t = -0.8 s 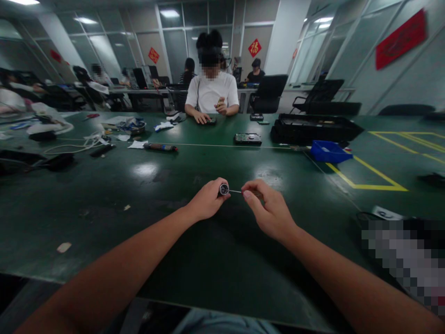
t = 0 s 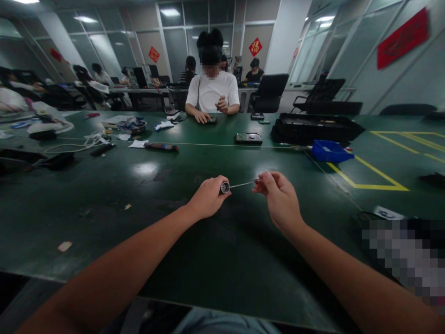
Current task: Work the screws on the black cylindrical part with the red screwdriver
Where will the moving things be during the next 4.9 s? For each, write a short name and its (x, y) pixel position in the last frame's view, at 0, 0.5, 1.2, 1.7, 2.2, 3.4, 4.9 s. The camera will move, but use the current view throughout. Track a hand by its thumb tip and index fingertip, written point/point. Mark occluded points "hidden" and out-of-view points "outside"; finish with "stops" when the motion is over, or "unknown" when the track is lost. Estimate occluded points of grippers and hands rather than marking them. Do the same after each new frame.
red screwdriver: (255, 182) (251, 190) (253, 184) (252, 183) (249, 190) stops
right hand: (264, 173)/(259, 177) (247, 185)/(250, 187) (262, 172)/(257, 179) (256, 177)/(253, 180) (251, 186)/(247, 186) (249, 183)/(248, 184) (253, 182)/(251, 182)

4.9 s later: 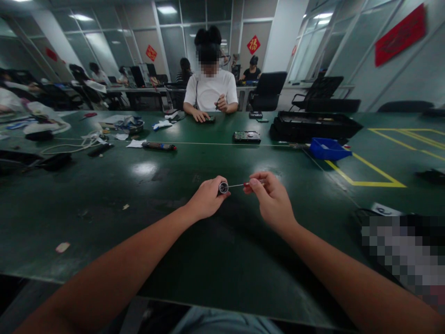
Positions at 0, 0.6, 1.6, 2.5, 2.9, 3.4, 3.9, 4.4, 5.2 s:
black cylindrical part: (222, 187) (223, 188) (222, 188) (223, 186) (222, 187) (219, 184) (222, 186) (227, 193) (229, 194)
red screwdriver: (248, 185) (250, 181) (249, 183) (249, 183) (254, 180) (247, 199) (240, 203) (246, 197) (253, 188)
small metal ring insert: (223, 187) (224, 188) (223, 187) (224, 186) (231, 203) (231, 203) (230, 198) (229, 193) (231, 194)
left hand: (230, 193)/(228, 189) (228, 194)/(227, 189) (230, 192)/(228, 188) (229, 191)/(228, 187) (228, 191)/(227, 187) (226, 188)/(224, 183) (228, 191)/(227, 185) (234, 198)/(235, 193) (236, 199)/(235, 193)
right hand: (251, 180)/(249, 180) (256, 173)/(253, 177) (252, 177)/(251, 181) (258, 173)/(253, 177) (262, 171)/(257, 175) (237, 200)/(233, 197) (233, 206)/(231, 206) (235, 194)/(230, 195) (245, 187)/(241, 182)

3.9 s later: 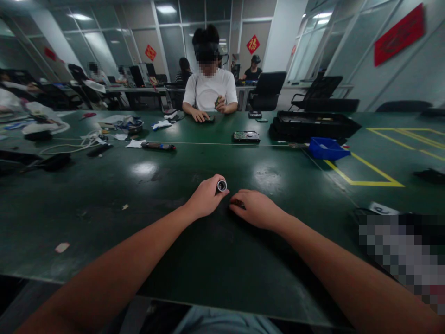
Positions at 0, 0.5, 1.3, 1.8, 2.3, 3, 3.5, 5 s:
black cylindrical part: (221, 186) (227, 193) (229, 194) (222, 187) stops
red screwdriver: (239, 203) (245, 197) (252, 188) (250, 184) (246, 183) (248, 182) (251, 192) (246, 190)
small metal ring insert: (230, 198) (229, 193) (230, 194) (223, 186) stops
left hand: (228, 191)/(226, 185) (234, 198)/(234, 193) (235, 199)/(234, 193) (229, 192)/(227, 187) (230, 192)/(228, 188) (231, 193)/(228, 188) (232, 194)/(229, 190) (229, 192)/(227, 186)
right hand: (232, 206)/(231, 206) (234, 194)/(230, 195) (244, 187)/(240, 183) (256, 180)/(253, 175) (251, 181)/(248, 176) (253, 179)/(250, 176) (241, 189)/(258, 204) (246, 189)/(239, 184)

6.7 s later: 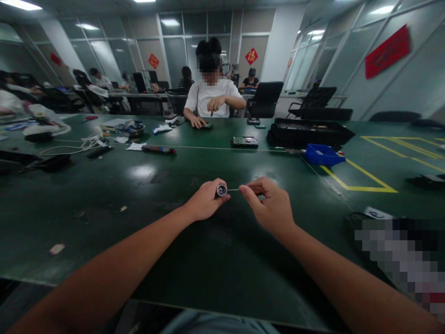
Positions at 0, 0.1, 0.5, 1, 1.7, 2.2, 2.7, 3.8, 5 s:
red screwdriver: (246, 190) (246, 190) (246, 186) (249, 182) (245, 191) (249, 183) (255, 184) (242, 207) (250, 186)
small metal ring insert: (222, 190) (221, 190) (222, 191) (222, 190) (221, 191) (223, 191) (244, 222) hidden (227, 195)
right hand: (243, 189)/(247, 191) (244, 191)/(243, 185) (253, 179)/(248, 180) (259, 175)/(253, 177) (246, 188)/(243, 188) (256, 173)/(251, 179) (259, 176)/(256, 178) (236, 215)/(235, 213) (245, 187)/(238, 181)

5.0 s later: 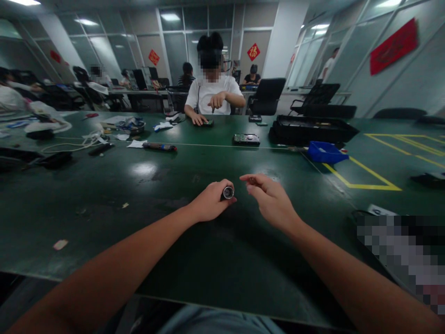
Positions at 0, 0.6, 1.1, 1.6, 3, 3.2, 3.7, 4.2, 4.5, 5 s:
black cylindrical part: (227, 193) (220, 187) (221, 187) (222, 189) (223, 183) (224, 183) (231, 176) (229, 179) stops
red screwdriver: (252, 183) (254, 181) (246, 183) (249, 192) (249, 180) (249, 180) (253, 172) stops
small metal ring insert: (229, 192) (222, 186) (223, 186) (223, 187) (224, 180) (226, 179) (233, 172) (231, 175) stops
left hand: (235, 199)/(234, 193) (230, 191)/(227, 186) (230, 192)/(227, 188) (232, 193)/(229, 189) (233, 187)/(229, 182) (233, 186)/(230, 182) (236, 182)/(236, 174) (237, 182)/(235, 176) (238, 183)/(235, 178) (238, 185)/(235, 181)
right hand: (247, 184)/(240, 178) (263, 177)/(259, 169) (249, 182)/(246, 177) (240, 192)/(251, 199) (245, 182)/(245, 176) (245, 183)/(241, 177) (247, 169)/(242, 172) (252, 175)/(249, 171) (257, 175)/(254, 168) (263, 166)/(256, 167)

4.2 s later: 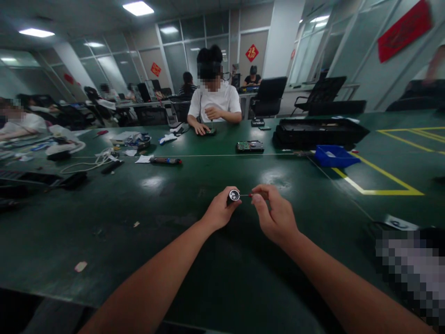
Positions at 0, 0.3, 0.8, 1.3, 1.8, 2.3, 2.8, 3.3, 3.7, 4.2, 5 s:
red screwdriver: (256, 195) (257, 196) (258, 192) (259, 193) (258, 197) (257, 198) (256, 194) (263, 189) (258, 193) (259, 197) (258, 192)
right hand: (255, 196)/(252, 191) (260, 195)/(257, 188) (265, 186)/(259, 186) (267, 186)/(262, 187) (253, 197)/(253, 194) (260, 195)/(253, 190) (264, 188)/(258, 188) (274, 179)/(266, 183) (266, 186)/(260, 187) (253, 192)/(260, 200) (267, 183)/(259, 186)

